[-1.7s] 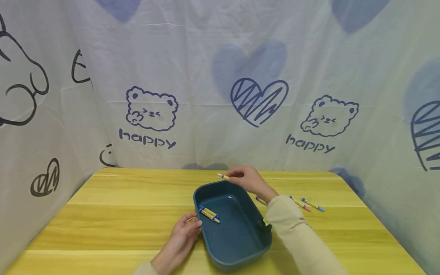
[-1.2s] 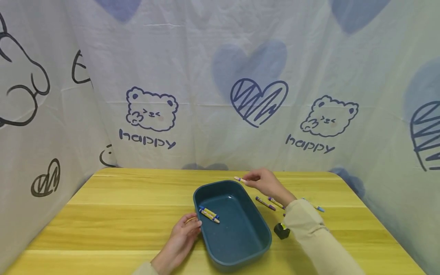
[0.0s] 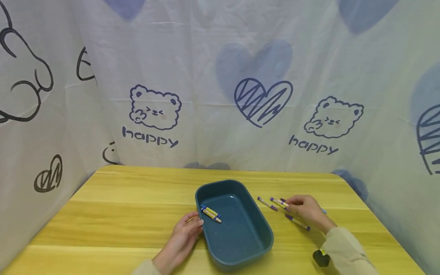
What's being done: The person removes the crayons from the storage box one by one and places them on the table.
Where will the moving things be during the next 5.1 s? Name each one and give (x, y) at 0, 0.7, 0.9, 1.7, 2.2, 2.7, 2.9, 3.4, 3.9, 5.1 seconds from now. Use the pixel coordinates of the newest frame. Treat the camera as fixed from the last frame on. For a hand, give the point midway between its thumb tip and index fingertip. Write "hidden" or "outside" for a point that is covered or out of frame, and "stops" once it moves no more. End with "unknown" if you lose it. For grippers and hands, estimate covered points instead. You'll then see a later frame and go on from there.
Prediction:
white crayon with yellow wrapper: (287, 205) (302, 216) (306, 218) (308, 221) stops
right hand: (281, 202) (295, 211) (298, 212) (300, 216) (300, 216) (300, 214) (300, 209) (291, 192) (266, 185) (220, 192)

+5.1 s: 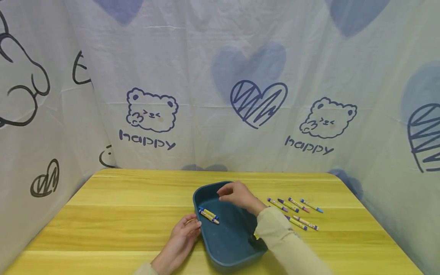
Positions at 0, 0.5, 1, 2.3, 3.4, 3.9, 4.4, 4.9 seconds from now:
blue crayon with yellow wrapper: (208, 212) (208, 212) (208, 212) (214, 205) (237, 184) (255, 193) (274, 200) (291, 207)
right hand: (218, 193) (211, 200) (208, 207) (212, 200) (234, 181) (251, 189) (268, 196) (286, 202)

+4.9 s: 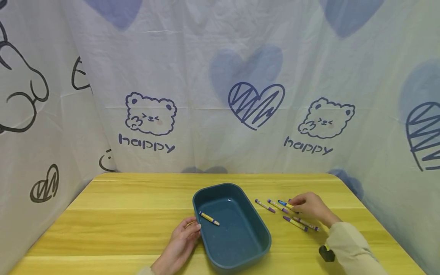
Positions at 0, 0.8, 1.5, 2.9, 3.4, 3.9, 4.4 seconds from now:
blue crayon with yellow wrapper: (291, 207) (316, 219) stops
right hand: (286, 203) (308, 214) (311, 215) (272, 193) (244, 186) (224, 191) (213, 200)

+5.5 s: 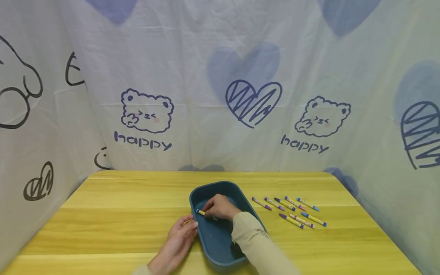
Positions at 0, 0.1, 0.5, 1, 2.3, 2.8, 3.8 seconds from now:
peach crayon with yellow wrapper: (207, 215) (207, 215) (208, 205) (214, 196) (273, 194) (293, 201) (322, 217)
right hand: (204, 210) (203, 209) (204, 200) (212, 192) (266, 190) (285, 195) (312, 209)

